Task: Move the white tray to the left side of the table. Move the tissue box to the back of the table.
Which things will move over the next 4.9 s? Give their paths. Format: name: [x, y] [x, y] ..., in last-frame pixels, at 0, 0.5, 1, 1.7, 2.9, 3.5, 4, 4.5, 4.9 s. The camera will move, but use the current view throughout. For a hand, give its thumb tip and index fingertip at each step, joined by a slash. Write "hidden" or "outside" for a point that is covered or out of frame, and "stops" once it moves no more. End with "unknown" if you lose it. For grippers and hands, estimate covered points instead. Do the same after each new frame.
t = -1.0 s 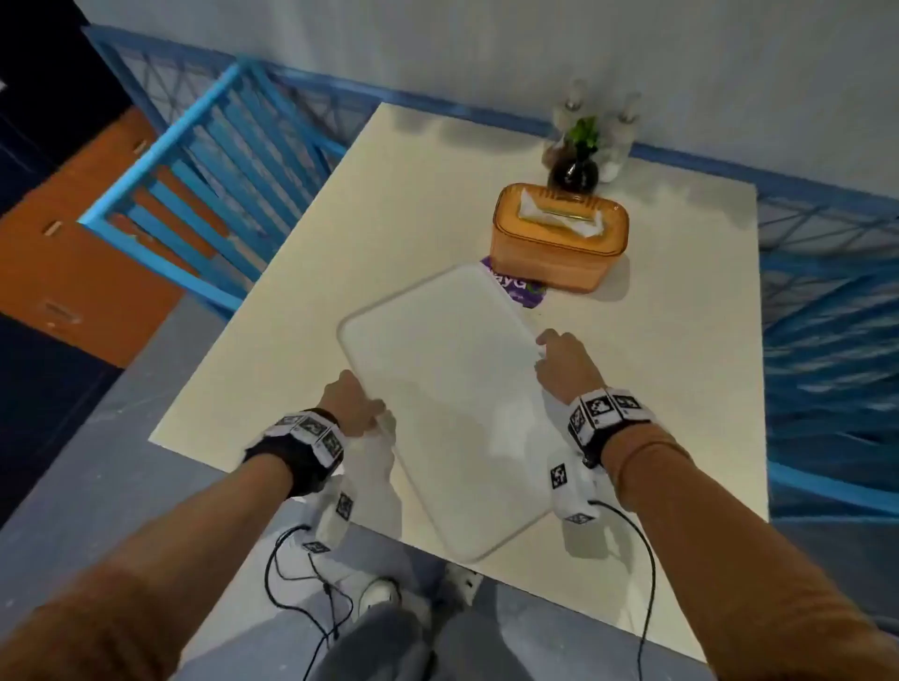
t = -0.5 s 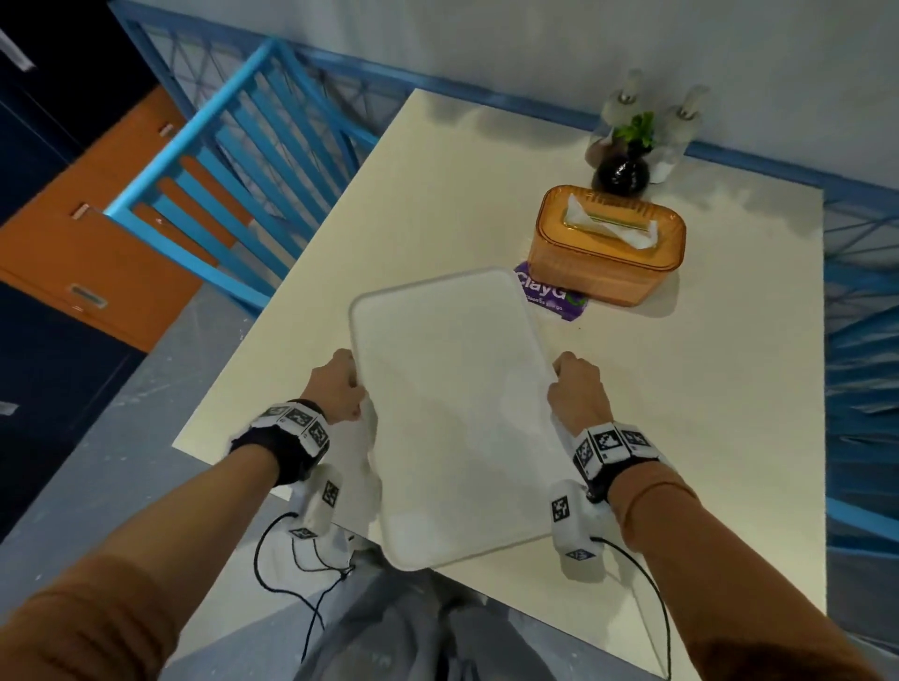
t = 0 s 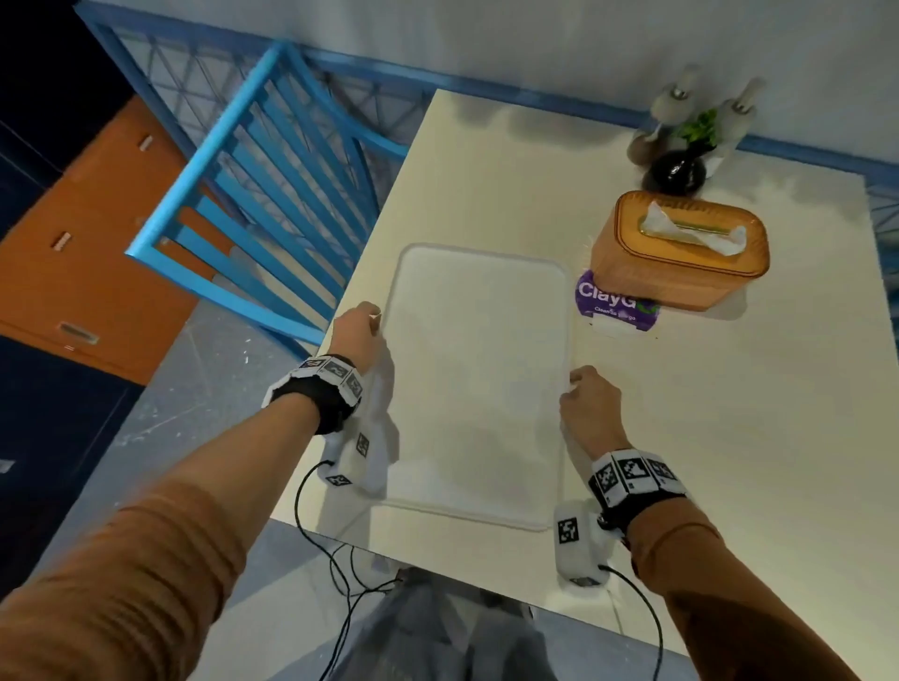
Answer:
white rectangular tray: [472, 379] [455, 365] [456, 299] [453, 283] [457, 276] stops
orange tissue box: [681, 248] [681, 248] [681, 248] [681, 248] [681, 248] [668, 253] [685, 291] [572, 156] [496, 71]
left hand: [373, 333]/[377, 317] [347, 377]/[360, 366] [353, 298]/[362, 294] [359, 286]/[363, 273] [641, 218]/[603, 227] [653, 235]/[624, 240] [669, 274]/[648, 267] [527, 129]/[521, 133] [437, 38]/[440, 51]
right hand: [574, 395]/[572, 382] [549, 430]/[544, 413] [536, 358]/[543, 350] [541, 338]/[544, 327] [787, 277]/[768, 285] [737, 259]/[717, 258] [772, 310]/[752, 293] [652, 171]/[650, 144] [542, 71]/[542, 63]

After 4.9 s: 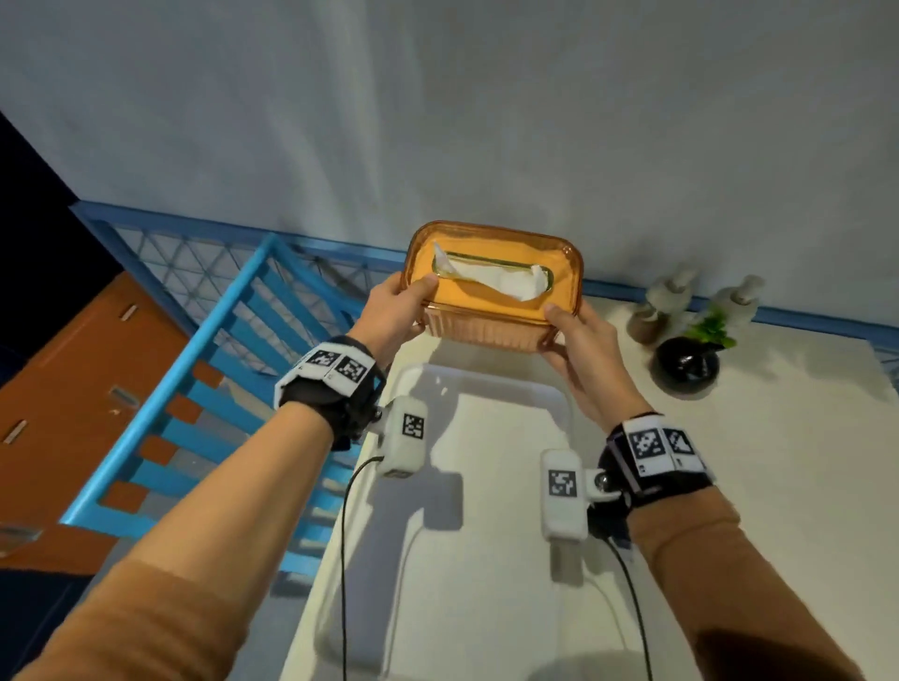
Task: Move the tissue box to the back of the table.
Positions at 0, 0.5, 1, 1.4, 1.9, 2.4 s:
orange tissue box: [493, 284] [495, 319] [497, 293] [496, 284] [489, 292] [489, 292]
left hand: [432, 276]/[435, 279] [450, 304]/[447, 310] [456, 272]/[434, 257] [452, 263]/[434, 250] [441, 270]/[401, 252] [521, 580]/[523, 537]
right hand: [549, 309]/[544, 292] [533, 322]/[527, 316] [535, 294]/[530, 292] [528, 278]/[523, 288] [543, 288]/[561, 293] [688, 649]/[651, 612]

